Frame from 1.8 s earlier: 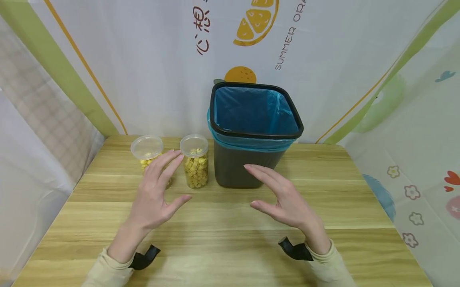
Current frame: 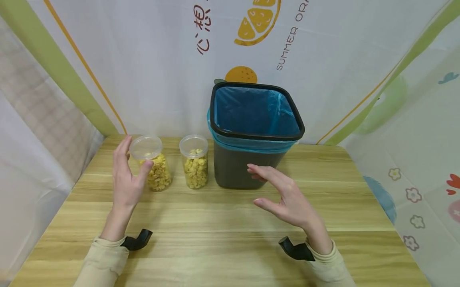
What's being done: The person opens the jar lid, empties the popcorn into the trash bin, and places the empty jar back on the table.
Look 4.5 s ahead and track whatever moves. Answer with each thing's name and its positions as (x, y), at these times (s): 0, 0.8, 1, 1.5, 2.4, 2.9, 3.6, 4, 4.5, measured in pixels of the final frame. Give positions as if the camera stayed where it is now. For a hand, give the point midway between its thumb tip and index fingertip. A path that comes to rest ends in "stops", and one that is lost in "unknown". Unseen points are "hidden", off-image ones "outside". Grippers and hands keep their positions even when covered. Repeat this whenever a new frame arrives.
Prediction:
clear plastic jar: (153, 167) (154, 166) (154, 165) (154, 165) (151, 162) (152, 161) (168, 163) (190, 165) (210, 169)
clear plastic jar lid: (145, 147) (146, 146) (146, 146) (146, 147) (146, 143) (149, 140) (170, 146) (195, 149) (218, 156)
yellow popcorn: (156, 173) (157, 170) (157, 170) (157, 168) (155, 164) (155, 163) (169, 166) (191, 169) (208, 174)
left hand: (137, 147) (141, 152) (144, 154) (147, 158) (146, 156) (149, 155) (165, 160) (189, 162) (208, 168)

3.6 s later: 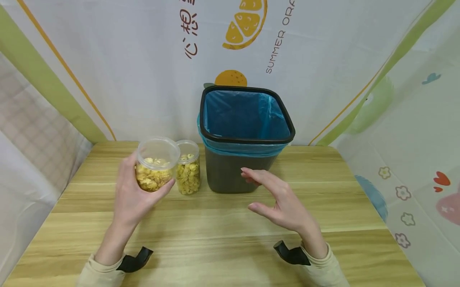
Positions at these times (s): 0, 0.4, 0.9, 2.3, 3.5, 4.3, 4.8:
clear plastic jar: (155, 170) (178, 171) (198, 175) (219, 187) (219, 190) (216, 186) (216, 186)
clear plastic jar lid: (158, 152) (183, 154) (207, 162) (249, 183) (254, 188) stops
yellow popcorn: (154, 175) (176, 177) (193, 181) (219, 190) (223, 194) (220, 190) (220, 190)
left hand: (154, 167) (179, 168) (198, 173) (226, 188) stops
right hand: (240, 188) (242, 187) (245, 185) (250, 182) (246, 188) (249, 182) (246, 189)

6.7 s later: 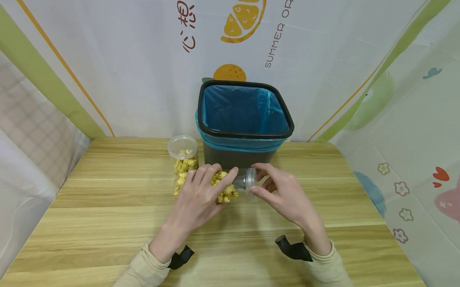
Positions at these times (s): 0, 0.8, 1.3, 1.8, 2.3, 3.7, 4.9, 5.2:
clear plastic jar lid: (252, 182) (251, 183) (252, 182) (253, 183) (251, 183) (263, 182) (278, 196) (283, 200)
right hand: (247, 178) (245, 188) (250, 178) (248, 180) (246, 186) (257, 182) (269, 194) (273, 198)

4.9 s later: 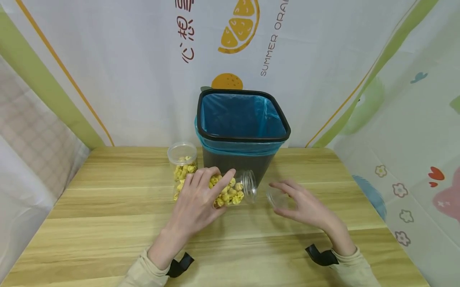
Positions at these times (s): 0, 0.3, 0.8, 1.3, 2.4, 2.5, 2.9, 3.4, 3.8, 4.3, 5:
clear plastic jar lid: (277, 199) (282, 203) (283, 206) stops
right hand: (269, 198) (272, 202) (276, 207) (276, 210) (283, 183) (285, 178) (290, 163) (298, 143) (301, 132) (295, 126) (285, 126)

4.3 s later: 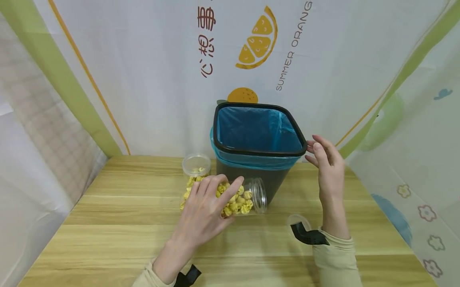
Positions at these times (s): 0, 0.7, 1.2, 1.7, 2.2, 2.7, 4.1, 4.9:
clear plastic jar: (224, 195) (223, 195) (222, 195) (220, 188) (209, 167) (202, 134) (218, 111) (223, 110)
yellow popcorn: (234, 199) (233, 200) (232, 199) (231, 192) (221, 171) (215, 138) (231, 119) (237, 120)
left hand: (236, 199) (236, 199) (233, 200) (234, 191) (224, 168) (219, 135) (233, 112) (237, 106)
right hand: (311, 140) (301, 139) (297, 141) stops

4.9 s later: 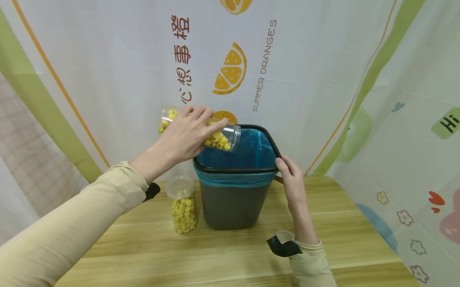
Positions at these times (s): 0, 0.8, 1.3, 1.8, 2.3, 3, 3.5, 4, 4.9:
clear plastic jar: (200, 130) (202, 128) (205, 126) (207, 124) (208, 123) (215, 121) (224, 120) (232, 119) (221, 121)
yellow popcorn: (213, 139) (218, 139) (221, 140) (227, 144) (225, 145) (224, 147) (229, 162) hidden hidden
left hand: (213, 126) (216, 125) (219, 128) (220, 128) (222, 128) (227, 133) (233, 132) (237, 130) (232, 129)

